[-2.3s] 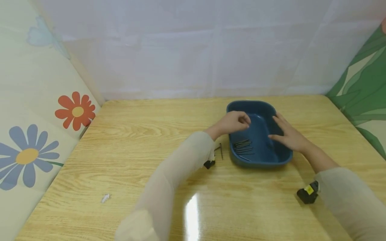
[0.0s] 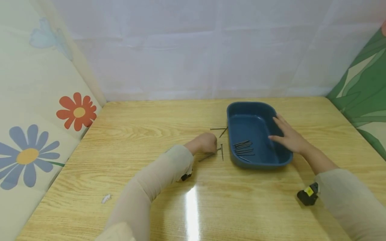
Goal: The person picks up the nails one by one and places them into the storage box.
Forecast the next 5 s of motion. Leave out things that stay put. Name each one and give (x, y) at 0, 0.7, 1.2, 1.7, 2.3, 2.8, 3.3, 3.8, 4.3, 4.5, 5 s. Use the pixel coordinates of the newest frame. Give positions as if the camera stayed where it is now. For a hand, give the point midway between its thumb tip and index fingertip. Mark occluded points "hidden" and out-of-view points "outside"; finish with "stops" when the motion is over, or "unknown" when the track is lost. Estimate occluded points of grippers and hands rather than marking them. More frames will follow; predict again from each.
dark metal nail: (215, 151) (217, 141) (222, 136) (231, 133) (243, 130) (250, 132) (249, 140) (245, 143) (243, 145) (243, 144) hidden
left hand: (216, 150) (220, 143) (226, 138) (235, 133) (248, 129) (254, 133) (252, 138) (250, 138) (251, 140) (251, 140) (257, 140)

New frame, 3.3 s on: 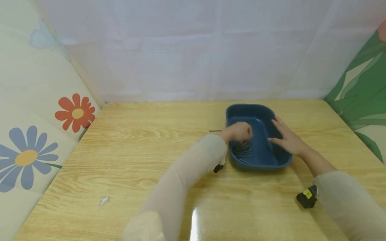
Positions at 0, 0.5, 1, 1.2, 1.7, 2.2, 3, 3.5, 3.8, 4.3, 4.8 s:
dark metal nail: (248, 140) (244, 144) (243, 145) (243, 145) hidden hidden (241, 144) stops
left hand: (251, 138) (250, 138) (251, 140) (251, 141) (256, 140) (259, 135) (247, 128) (234, 123) (229, 124) (223, 127) (220, 130)

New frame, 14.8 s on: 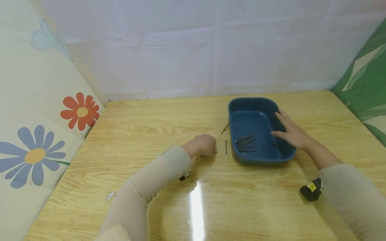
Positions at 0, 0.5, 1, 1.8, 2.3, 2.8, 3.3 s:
dark metal nail: (212, 153) (214, 150) (220, 144) (233, 134) (241, 129) (246, 126) hidden
left hand: (215, 152) (219, 151) (222, 146) (236, 134) (245, 131) (249, 129) unknown

